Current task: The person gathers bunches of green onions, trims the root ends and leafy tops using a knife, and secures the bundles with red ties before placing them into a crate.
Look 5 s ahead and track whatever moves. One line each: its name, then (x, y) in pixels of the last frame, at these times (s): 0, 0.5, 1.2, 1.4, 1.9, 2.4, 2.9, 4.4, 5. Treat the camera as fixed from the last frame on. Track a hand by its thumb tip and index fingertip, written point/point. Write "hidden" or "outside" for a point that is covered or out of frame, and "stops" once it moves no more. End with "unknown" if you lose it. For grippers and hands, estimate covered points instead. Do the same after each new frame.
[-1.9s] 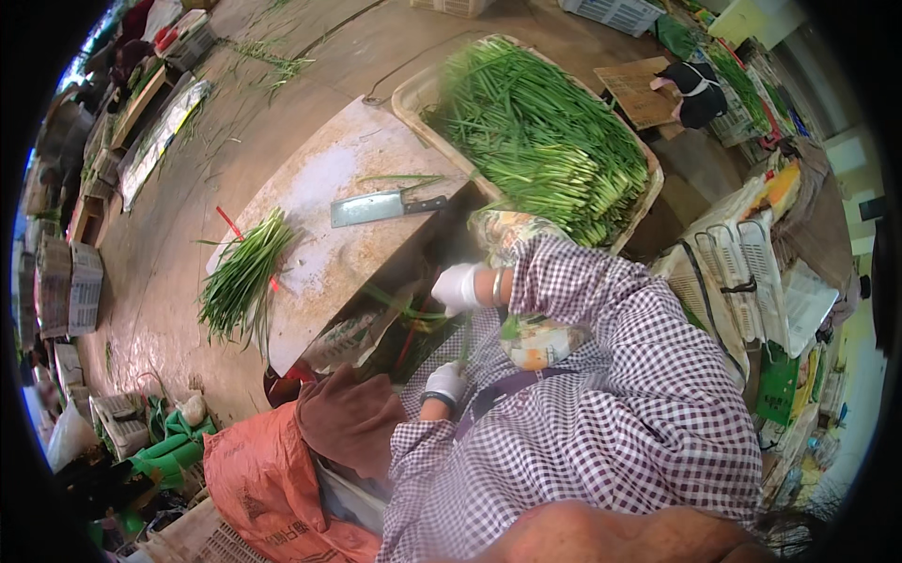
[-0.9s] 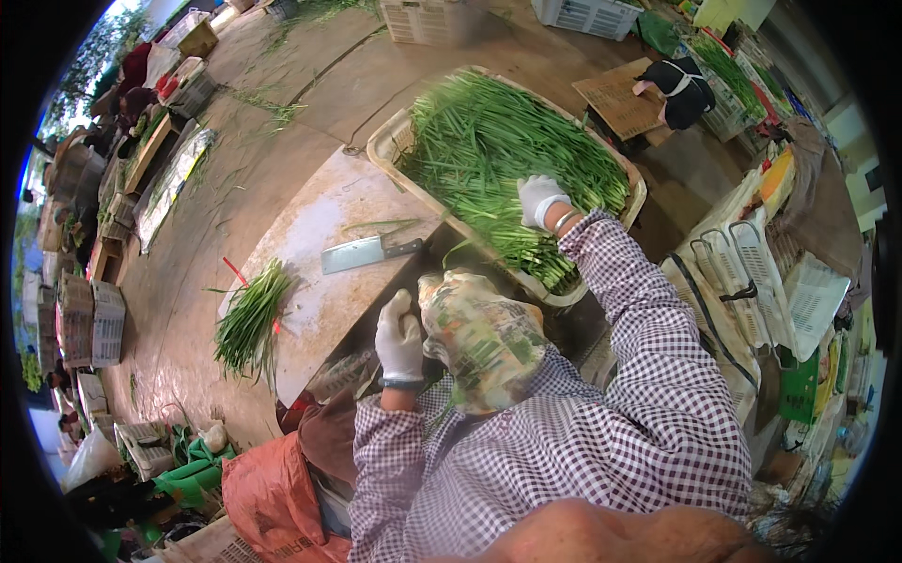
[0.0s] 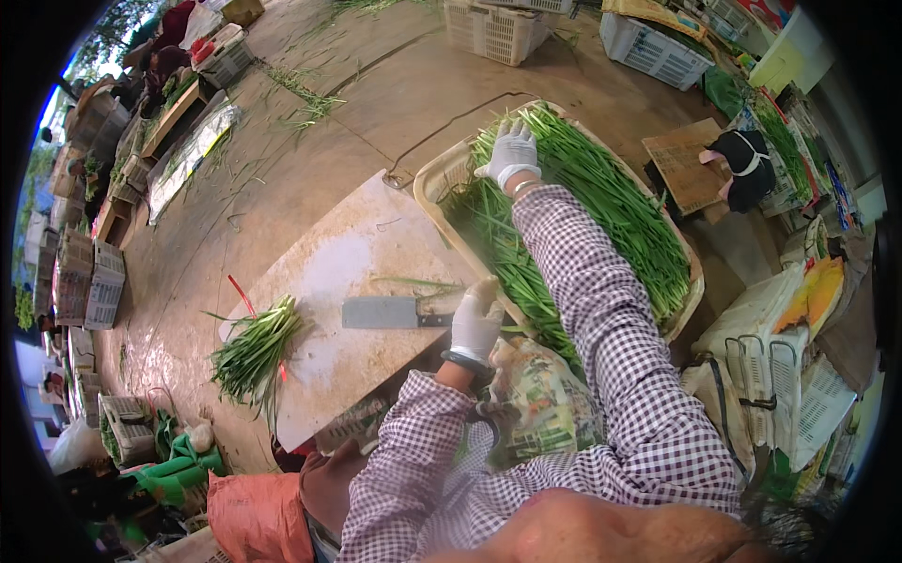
bunch of green onions: hidden (510, 185) (514, 176) (516, 176) (496, 178) (517, 248) (521, 281) (366, 302) (379, 314)
left hand: (497, 304)/(493, 281) (491, 253)/(484, 231) (491, 168)/(488, 168) (487, 169)/(486, 169) (484, 180)/(480, 167) (460, 239)/(508, 219) (495, 257)/(520, 244) (412, 398)/(394, 370) (382, 400)/(359, 382)
right hand: (481, 168)/(509, 118) (483, 168)/(500, 123) (514, 136)/(532, 130) (508, 144)/(526, 139) (483, 164)/(483, 141) (543, 277)/(514, 174) (552, 302)/(500, 230) (417, 378)/(394, 379) (442, 338)/(448, 334)

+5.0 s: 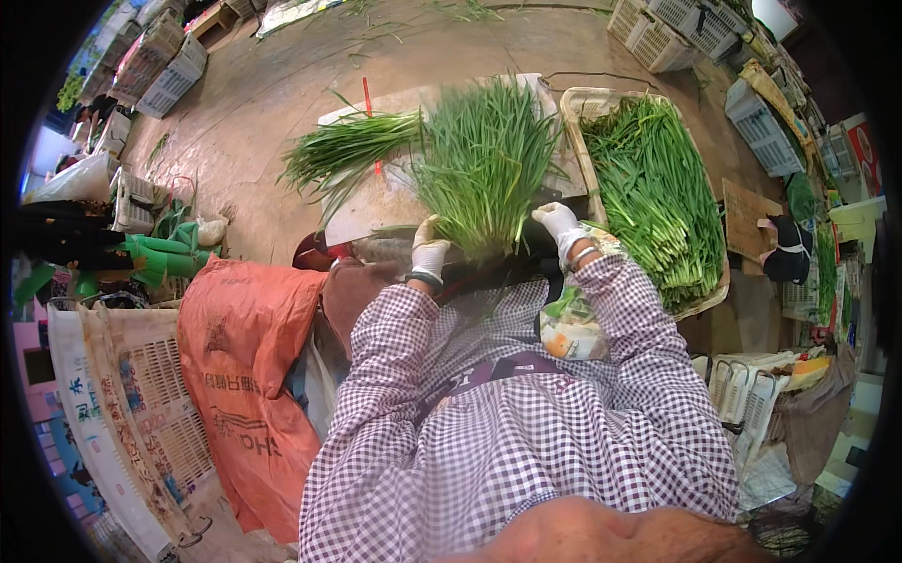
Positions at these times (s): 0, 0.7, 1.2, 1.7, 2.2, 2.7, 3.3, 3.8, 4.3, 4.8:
bunch of green onions: (482, 172) (480, 162) (483, 167) (471, 167) (467, 171) (488, 161) (525, 161) (479, 177) (434, 146) (434, 108)
second bunch of green onions: hidden hidden hidden hidden (539, 155) (646, 65) (582, 108) (532, 131) stops
left hand: (446, 241)/(435, 216) (483, 216)/(483, 215) (475, 224)/(480, 226) (487, 234)/(501, 230) (494, 235)/(491, 234) (513, 220)/(510, 216) (550, 210)/(546, 198) (473, 181)/(503, 180) (475, 207)/(474, 190) (443, 144)/(451, 132)
right hand: (531, 211)/(534, 213) (494, 216)/(493, 221) (500, 221)/(497, 225) (497, 224)/(499, 232) (538, 203)/(539, 208) (653, 109)/(650, 118) (590, 147)/(586, 153) (497, 271)/(491, 250) (483, 217)/(473, 181) (438, 169)/(439, 125)

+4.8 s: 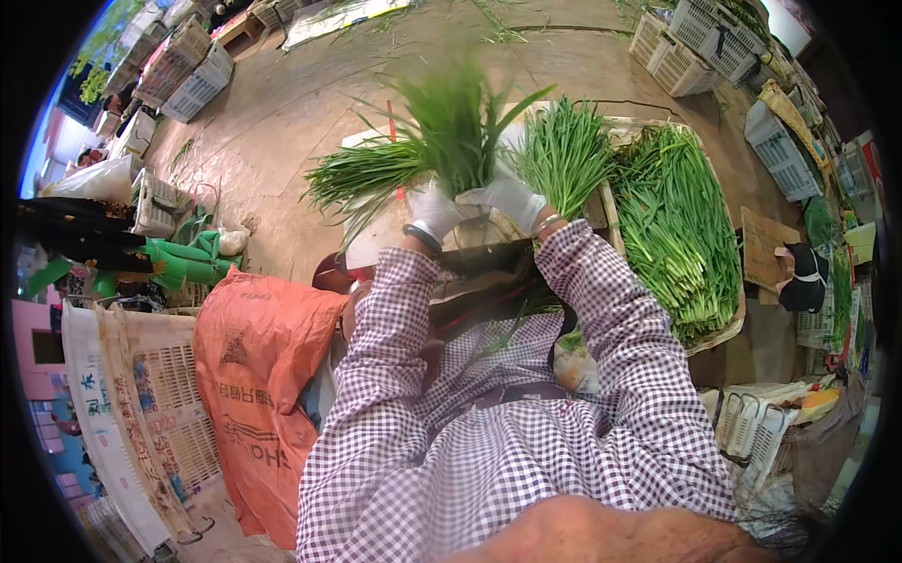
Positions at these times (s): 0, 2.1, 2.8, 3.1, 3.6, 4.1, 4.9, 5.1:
bunch of green onions: (455, 141) (585, 213) (583, 225) (595, 222) (632, 211) (597, 225) (608, 223) (624, 216)
left hand: (464, 177)/(472, 165) (482, 274)/(482, 267) (488, 288)/(499, 273) (481, 291)/(484, 276) (484, 306)/(475, 287) (515, 261)/(518, 255) (506, 282)/(526, 274) (495, 288)/(506, 290)
right hand: (458, 202)/(460, 158) (634, 156)/(626, 161) (624, 169)/(617, 172) (643, 163)/(634, 162) (686, 162)/(679, 158) (623, 184)/(620, 176) (687, 177)/(676, 177) (701, 178)/(693, 178)

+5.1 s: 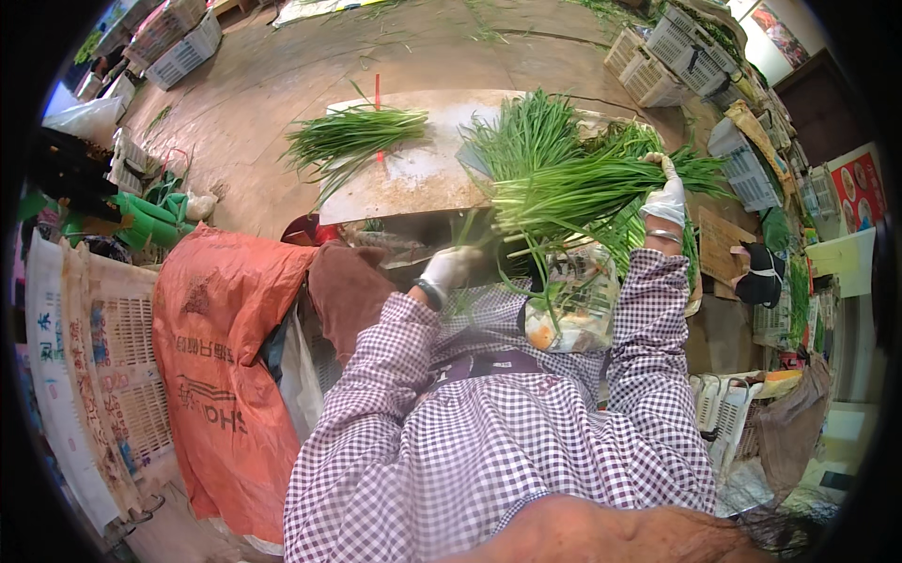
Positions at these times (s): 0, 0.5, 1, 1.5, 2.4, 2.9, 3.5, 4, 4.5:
bunch of green onions: (592, 186) (586, 183) (610, 182) (590, 190) (595, 198) (595, 201) (614, 199) (594, 195) (599, 199)
left hand: (467, 247)/(477, 250) (506, 227)/(513, 223) (472, 263)/(465, 249) (503, 239)/(492, 224) (468, 218)/(504, 212) (483, 234)/(500, 228) (434, 277)/(427, 269) (504, 245)/(496, 235) (482, 263)/(473, 254)
right hand: (664, 156)/(657, 155) (649, 147)/(641, 148) (676, 147)/(667, 147) (633, 150)/(625, 151) (678, 161)/(668, 153) (662, 163)/(655, 157) (683, 171)/(677, 162) (648, 163)/(643, 157) (656, 159)/(650, 153)

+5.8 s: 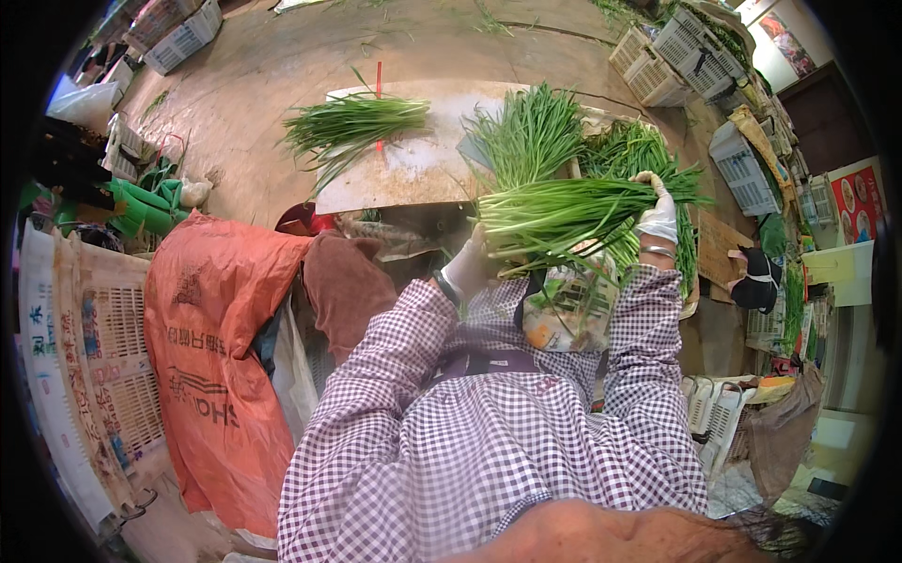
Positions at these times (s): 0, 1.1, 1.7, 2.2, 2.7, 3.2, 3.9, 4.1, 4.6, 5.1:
bunch of green onions: (581, 208) (596, 191) (587, 196) (599, 199) (588, 198) (597, 207) (606, 199) (599, 203) (611, 199) (595, 207)
left hand: (479, 216)/(518, 229) (487, 254)/(491, 247) (512, 237)/(516, 229) (501, 263)/(510, 256) (515, 250)/(523, 241) (477, 229)/(505, 228) (477, 280)/(472, 264) (488, 252)/(486, 242) (430, 284)/(427, 286) (486, 244)/(493, 230)
right hand: (652, 174)/(643, 177) (677, 160)/(666, 161) (659, 158)/(650, 161) (669, 157)/(658, 159) (660, 153)/(649, 155) (670, 159)/(659, 154) (683, 161)/(674, 157) (672, 158)/(662, 155) (689, 161)/(678, 152) (674, 159)/(664, 159)

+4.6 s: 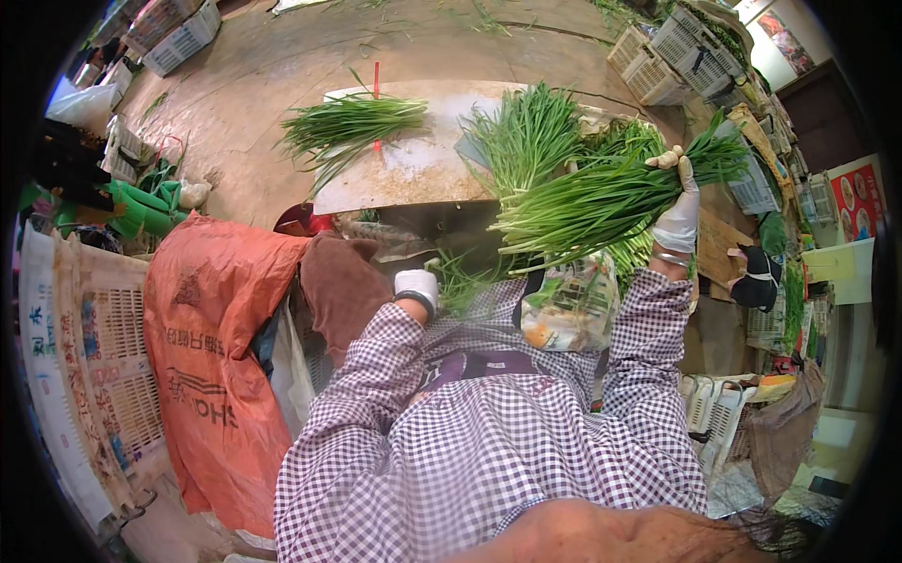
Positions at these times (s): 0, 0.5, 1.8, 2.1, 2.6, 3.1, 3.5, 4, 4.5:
bunch of green onions: (609, 198) (593, 207) (593, 191) (578, 189) (561, 172) (567, 165) (563, 162) (547, 162) (551, 165)
left hand: (428, 285)/(425, 287) (484, 245)/(491, 231) (478, 291)/(475, 252) (498, 262)/(512, 251) (464, 244)/(466, 238) (453, 245)/(455, 244) (480, 268)/(470, 252) (481, 236)/(478, 233) (468, 265)/(468, 261)
right hand: (687, 160)/(676, 152) (672, 158)/(662, 158) (667, 148)/(656, 152) (652, 142)/(642, 145) (634, 118)/(625, 121) (620, 112)/(615, 114) (613, 105)/(606, 109) (586, 107)/(579, 115) (590, 110)/(578, 117)

